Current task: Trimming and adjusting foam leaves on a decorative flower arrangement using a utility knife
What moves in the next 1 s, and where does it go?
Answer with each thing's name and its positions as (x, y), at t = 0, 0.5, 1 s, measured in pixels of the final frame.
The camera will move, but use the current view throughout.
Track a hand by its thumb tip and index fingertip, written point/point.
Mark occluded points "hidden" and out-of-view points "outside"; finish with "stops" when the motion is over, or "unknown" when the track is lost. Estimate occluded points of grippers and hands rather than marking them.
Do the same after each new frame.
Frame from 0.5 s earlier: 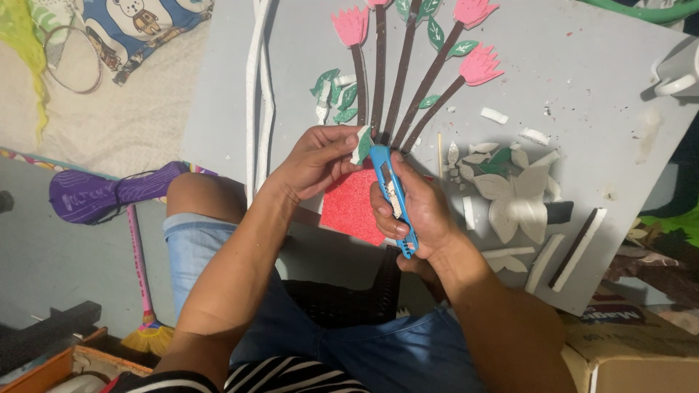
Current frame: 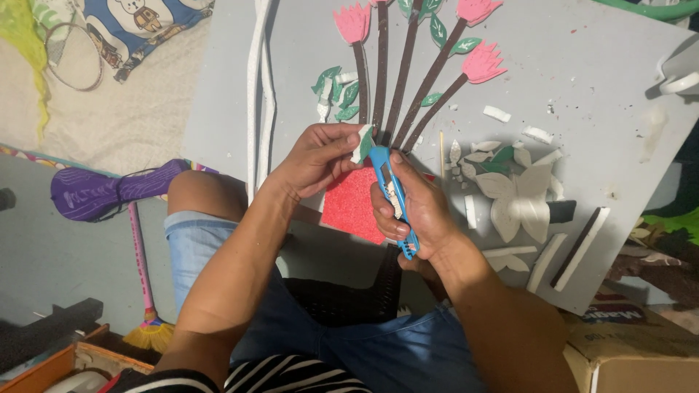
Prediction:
right hand: (400, 153)/(371, 161) (397, 160)/(371, 149) (396, 160)/(385, 182)

